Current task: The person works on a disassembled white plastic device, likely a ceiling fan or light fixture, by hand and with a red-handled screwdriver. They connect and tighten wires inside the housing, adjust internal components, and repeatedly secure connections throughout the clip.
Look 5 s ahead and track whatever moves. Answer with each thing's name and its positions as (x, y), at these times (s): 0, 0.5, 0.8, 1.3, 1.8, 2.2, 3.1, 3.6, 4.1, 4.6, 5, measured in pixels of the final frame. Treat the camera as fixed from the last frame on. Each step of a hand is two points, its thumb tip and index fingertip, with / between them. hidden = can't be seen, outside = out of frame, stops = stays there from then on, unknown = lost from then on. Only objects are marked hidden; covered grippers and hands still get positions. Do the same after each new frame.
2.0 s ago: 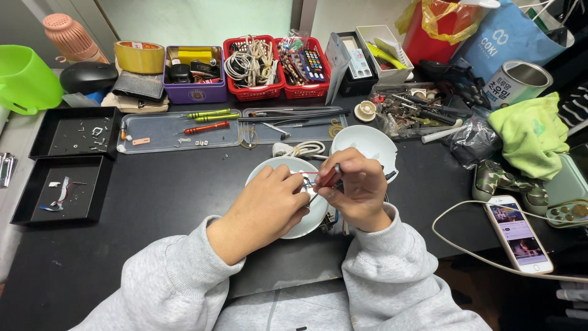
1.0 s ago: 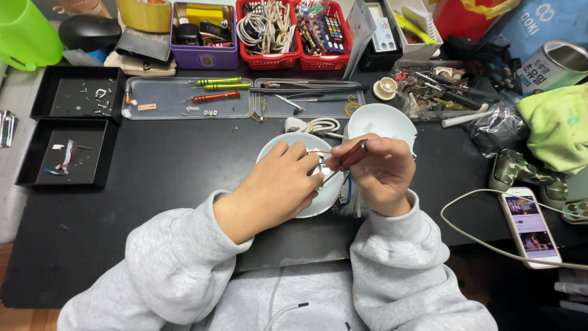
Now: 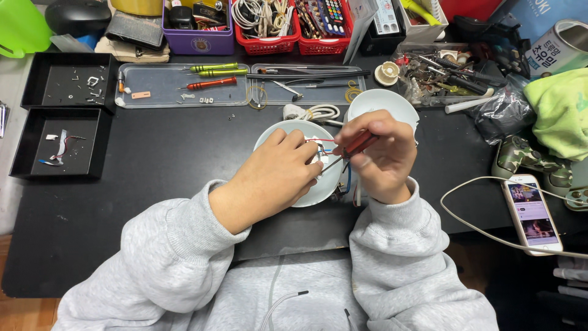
right hand: (356, 155)/(376, 125) (345, 154)/(377, 127) (359, 155)/(377, 130) (345, 156)/(375, 132) (355, 158)/(375, 136) (344, 156)/(376, 131) (353, 161)/(374, 137) (346, 160)/(372, 140) (352, 159)/(369, 137) (347, 169)/(382, 145) (352, 163)/(371, 141)

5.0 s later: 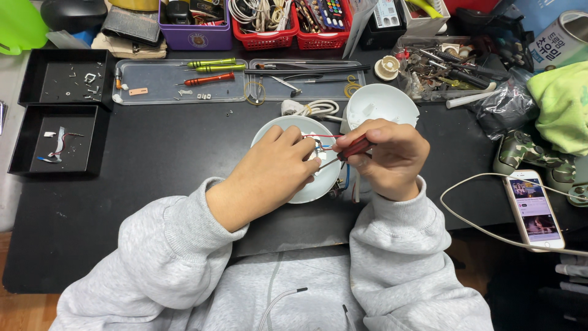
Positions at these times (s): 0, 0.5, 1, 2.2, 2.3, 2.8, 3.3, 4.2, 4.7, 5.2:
left hand: (310, 173)/(311, 165) (310, 172)/(311, 164) (310, 172)/(312, 165) (309, 173)/(312, 164) (309, 173)/(312, 164) (308, 173)/(313, 163) (276, 104)/(279, 102) (214, 100)/(232, 98) (223, 97)/(244, 95) (232, 98)/(250, 93)
right hand: (350, 157)/(369, 136) (345, 158)/(385, 136) (348, 162)/(383, 139) (352, 158)/(386, 135) (352, 158)/(386, 135) (353, 163)/(388, 137) (360, 154)/(390, 128) (364, 150)/(389, 122) stops

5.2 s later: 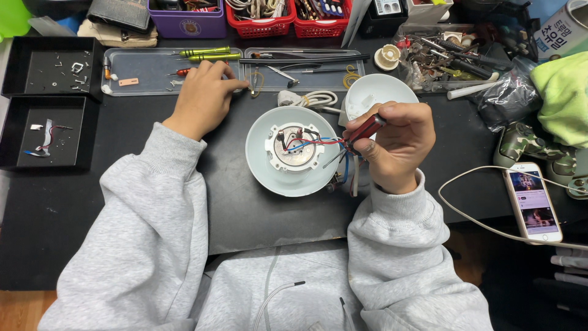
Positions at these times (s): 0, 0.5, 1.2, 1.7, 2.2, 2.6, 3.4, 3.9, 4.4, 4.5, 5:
left hand: (228, 89)/(246, 84) (236, 87)/(236, 87) (211, 92)/(226, 91) (216, 92)/(218, 92) (216, 85)/(220, 88) (216, 84)/(222, 90) (218, 84)/(228, 92) (223, 84)/(229, 91) (222, 83)/(226, 87) (226, 83)/(227, 85) (244, 79)/(244, 77)

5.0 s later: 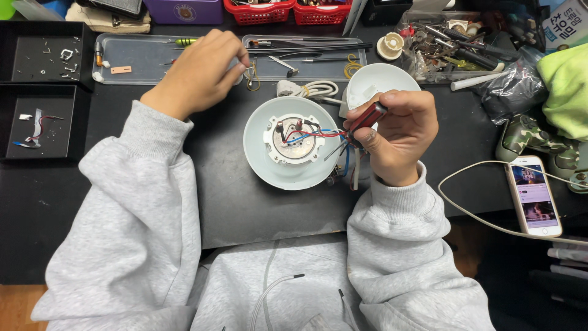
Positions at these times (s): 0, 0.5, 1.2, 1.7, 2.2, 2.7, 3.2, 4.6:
red-handled screwdriver: (360, 121) (361, 122) (362, 119) (361, 119) (363, 119) (365, 118) (368, 117) (358, 62)
tiny metal screw: (248, 67) (300, 91) hidden hidden hidden hidden hidden hidden
left hand: (242, 68)/(242, 66) (297, 88)/(291, 90) (306, 104)/(297, 115) (317, 109)/(301, 116) (316, 113)/(309, 116) (318, 119)/(310, 119) (318, 121)/(315, 116) (306, 115)/(313, 117)
right hand: (360, 132)/(387, 103) (360, 131)/(386, 102) (360, 129)/(386, 100) (358, 128)/(386, 97) (360, 129)/(388, 96) (363, 130)/(391, 95) (372, 127)/(401, 91) (365, 59)/(385, 30)

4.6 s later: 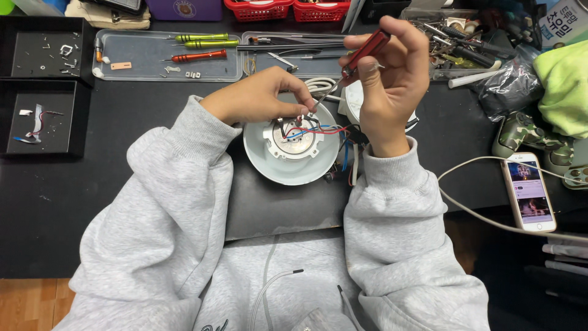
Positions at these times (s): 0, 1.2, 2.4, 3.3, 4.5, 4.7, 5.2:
red-handled screwdriver: (359, 58) (357, 56) (355, 56) (356, 58) (346, 72) (346, 69) (354, 70)
right hand: (367, 55)/(386, 26) (361, 58)/(381, 25) (358, 59)/(383, 26) (357, 63)/(384, 29) (338, 80)/(368, 47) (342, 76)/(363, 44) (332, 82)/(379, 51)

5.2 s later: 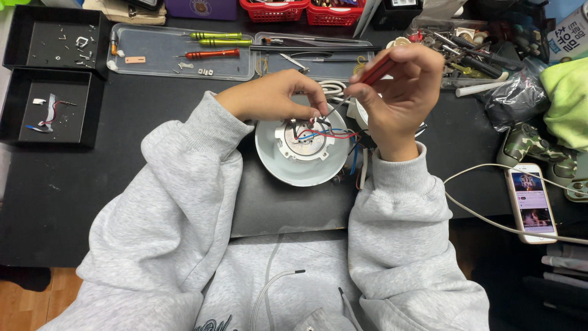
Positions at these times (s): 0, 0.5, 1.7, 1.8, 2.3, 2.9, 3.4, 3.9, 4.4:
right hand: (349, 85)/(398, 56) (353, 80)/(397, 53) (357, 71)/(398, 47) (355, 72)/(400, 47) (356, 74)/(396, 47) (361, 69)/(397, 42) (363, 68)/(395, 42) (380, 66)/(393, 44) (360, 69)/(391, 40)

